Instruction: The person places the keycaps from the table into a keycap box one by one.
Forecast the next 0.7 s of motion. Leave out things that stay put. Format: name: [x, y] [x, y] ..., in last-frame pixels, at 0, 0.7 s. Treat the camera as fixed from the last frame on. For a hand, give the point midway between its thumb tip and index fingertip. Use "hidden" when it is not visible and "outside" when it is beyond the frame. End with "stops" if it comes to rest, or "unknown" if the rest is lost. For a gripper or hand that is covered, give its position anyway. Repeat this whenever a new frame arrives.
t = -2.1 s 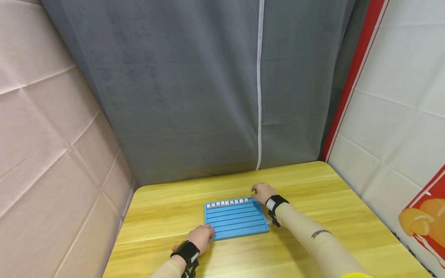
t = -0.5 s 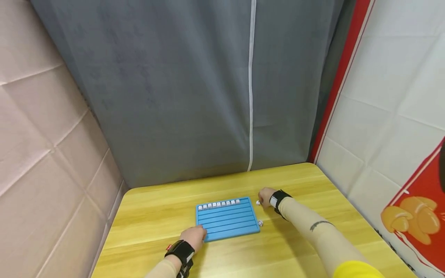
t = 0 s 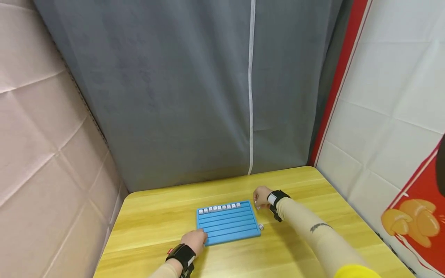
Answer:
small white keycap: [255, 203] [245, 200]
right hand: [257, 206] [245, 202]

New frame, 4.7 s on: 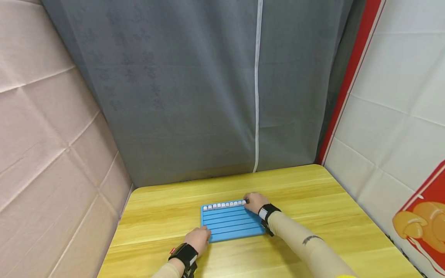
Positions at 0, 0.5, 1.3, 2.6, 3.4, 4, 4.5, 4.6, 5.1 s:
small white keycap: hidden [263, 204] hidden hidden [252, 196] [250, 198] [248, 201] stops
right hand: [244, 204] [261, 200] [260, 208] [258, 205] [250, 199] [250, 201] [248, 204] stops

